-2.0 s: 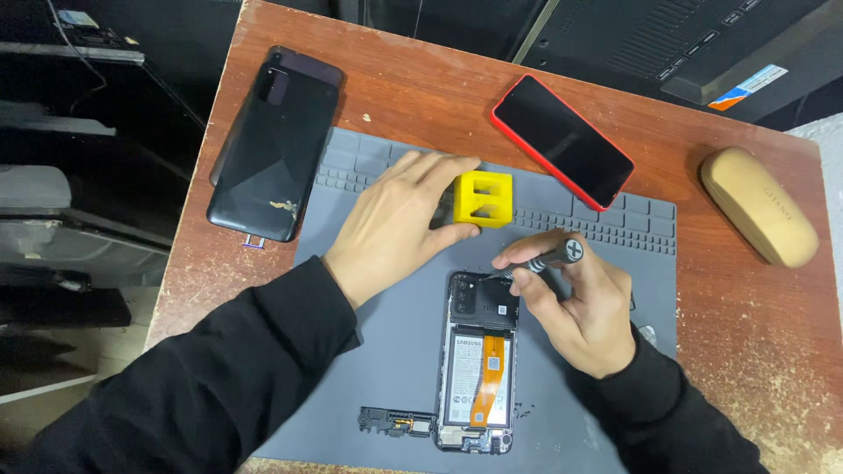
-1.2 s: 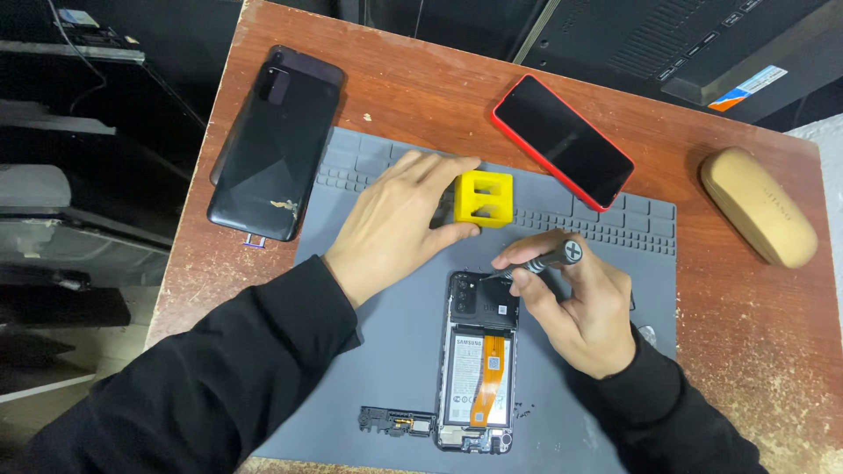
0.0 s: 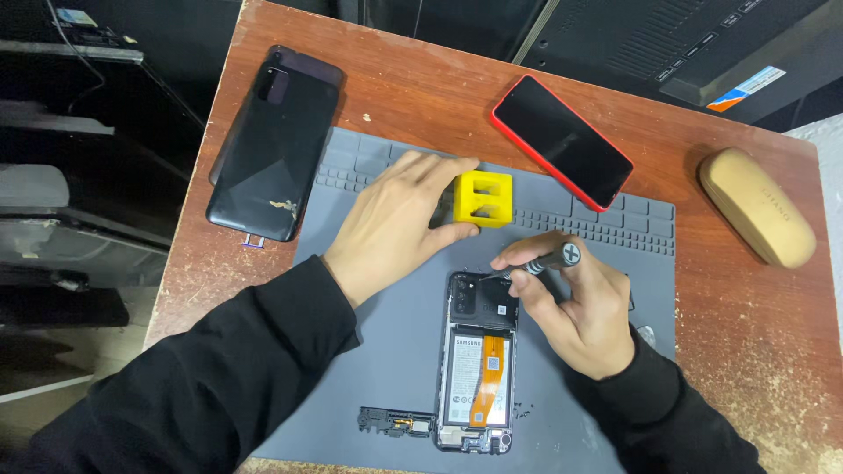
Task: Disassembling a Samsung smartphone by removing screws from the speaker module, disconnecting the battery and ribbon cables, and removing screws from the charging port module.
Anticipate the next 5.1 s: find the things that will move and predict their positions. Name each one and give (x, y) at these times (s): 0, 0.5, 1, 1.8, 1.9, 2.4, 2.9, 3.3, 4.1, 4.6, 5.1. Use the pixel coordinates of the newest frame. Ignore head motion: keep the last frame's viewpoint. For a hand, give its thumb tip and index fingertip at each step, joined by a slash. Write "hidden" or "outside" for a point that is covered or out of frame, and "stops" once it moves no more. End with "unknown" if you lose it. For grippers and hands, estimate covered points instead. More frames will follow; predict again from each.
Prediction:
precision screwdriver: (540, 263) (543, 245) (539, 238) (538, 239) (537, 238) (537, 237) (537, 239) (537, 240) (541, 247) (544, 257) (542, 268)
left hand: (469, 232)/(472, 163) (473, 234)/(474, 164) (472, 233)/(472, 163) (471, 233)/(471, 164) (472, 233)/(471, 165) (471, 232)/(470, 165) (472, 235)/(472, 165) (473, 230)/(473, 164) (473, 232)/(491, 226) (471, 230)/(488, 237) (474, 298)/(476, 269)
right hand: (518, 270)/(512, 261) (532, 249)/(530, 249) (537, 236)/(529, 230) (534, 236)/(527, 231) (534, 236)/(526, 230) (538, 234)/(528, 229) (535, 237)/(529, 231) (534, 240)/(529, 233) (531, 252)/(530, 252) (525, 264)/(523, 257) (520, 275)/(514, 268)

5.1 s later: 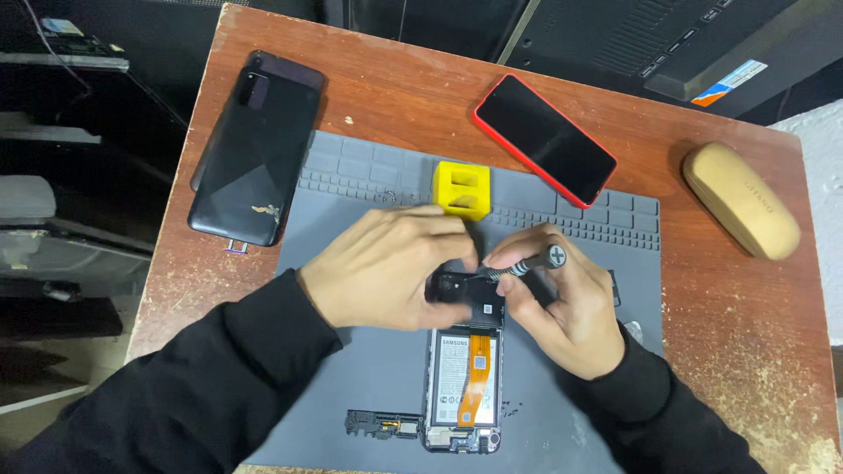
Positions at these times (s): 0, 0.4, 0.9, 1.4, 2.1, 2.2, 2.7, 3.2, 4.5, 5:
precision screwdriver: (524, 266) (542, 270) (550, 355) (540, 398) (516, 392) (519, 391) (510, 385) (514, 386) (519, 378) (534, 373)
left hand: (460, 297)/(462, 268) (462, 325)/(461, 276) (458, 328)/(458, 279) (456, 325)/(460, 278) (456, 325)/(457, 280) (458, 325)/(457, 280) (459, 325)/(463, 278) (461, 330)/(468, 277) (453, 330)/(468, 281) (452, 331)/(459, 291)
right hand: (503, 273)/(497, 266) (519, 278)/(519, 270) (533, 357)/(535, 344) (511, 398)/(523, 381) (500, 389)/(519, 384) (503, 389)/(520, 384) (491, 393)/(512, 368) (499, 387)/(510, 361) (506, 383)/(513, 354) (519, 380)/(526, 346)

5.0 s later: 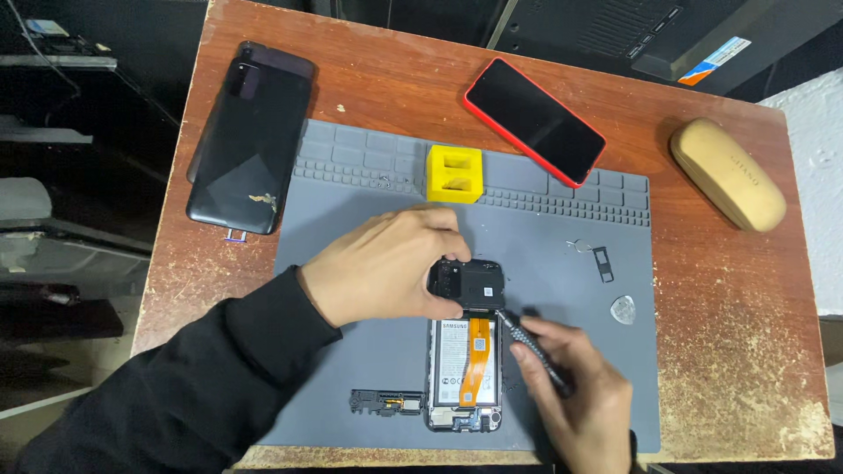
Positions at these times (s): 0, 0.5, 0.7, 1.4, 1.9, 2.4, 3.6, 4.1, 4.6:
precision screwdriver: (532, 349) (594, 335) (602, 324) (536, 231) (539, 246) (541, 246) (526, 249) (524, 248) (520, 246)
right hand: (518, 356)/(524, 324) (574, 346)/(578, 321) (578, 330)/(586, 305) (511, 233)/(505, 229) (517, 240)/(511, 239) (518, 240)/(514, 236) (502, 250)/(498, 239) (503, 252)/(506, 235) (514, 250)/(508, 233)

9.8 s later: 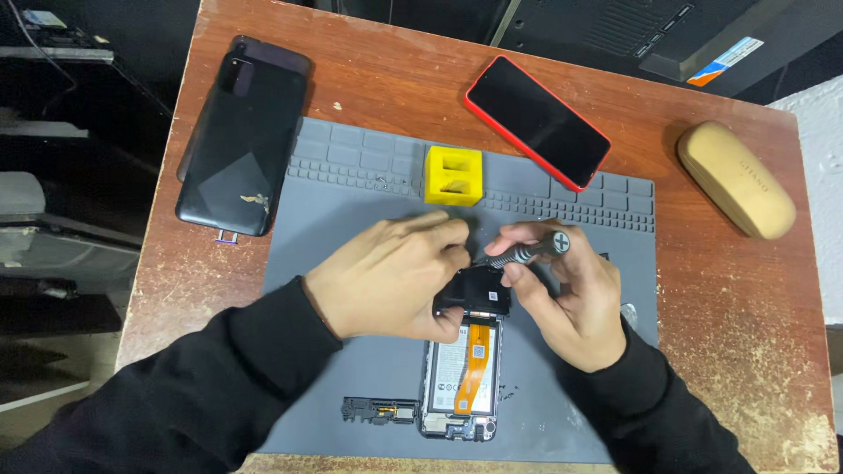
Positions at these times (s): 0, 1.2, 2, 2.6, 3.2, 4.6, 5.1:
precision screwdriver: (524, 253) (513, 275) (516, 281) (526, 266) (537, 242) (566, 239) (582, 238)
black plastic motherboard cover: (474, 290) (471, 289) (472, 288) (465, 257) (485, 239) (514, 232) (541, 256)
left hand: (449, 318)/(445, 269) (446, 319)/(445, 266) (445, 316)/(446, 264) (457, 256)/(465, 247) (457, 253)/(453, 238) (456, 250)/(453, 242) (452, 242)/(455, 235)
right hand: (511, 262)/(508, 232) (479, 314)/(479, 264) (481, 314)/(482, 261) (493, 273)/(478, 250) (503, 237)/(503, 224) (532, 235)/(536, 224) (554, 237)/(553, 226)

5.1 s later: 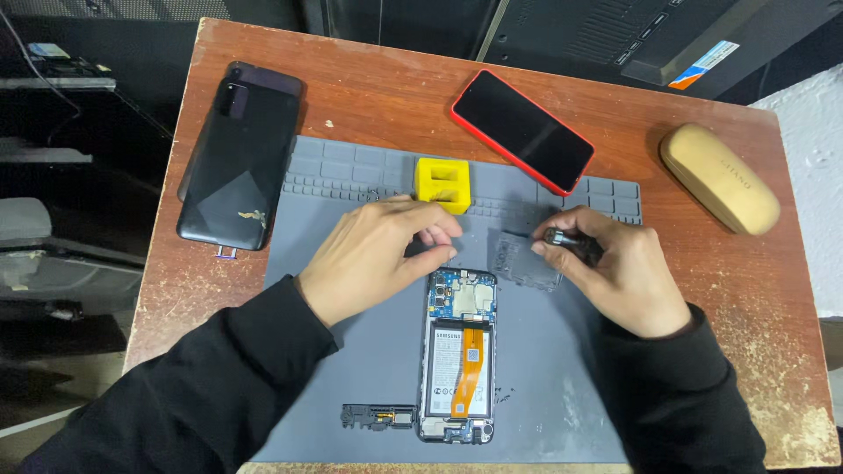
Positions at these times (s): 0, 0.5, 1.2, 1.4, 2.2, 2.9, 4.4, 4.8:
precision screwdriver: (569, 241) (574, 248) (536, 288) (533, 291) (502, 267) (518, 259) (522, 345) (522, 345)
left hand: (443, 249)/(445, 242) (447, 255)/(452, 246) (446, 258)/(450, 251) (445, 258)/(450, 251) (444, 250)/(438, 246) (447, 253)/(440, 253) (474, 244)/(488, 250) (546, 367)/(507, 355)
right hand: (542, 241)/(541, 230) (544, 261)/(548, 250) (504, 300)/(499, 290) (507, 298)/(499, 296) (482, 266)/(481, 259) (495, 248)/(489, 250) (537, 286)/(527, 252) (518, 364)/(420, 234)

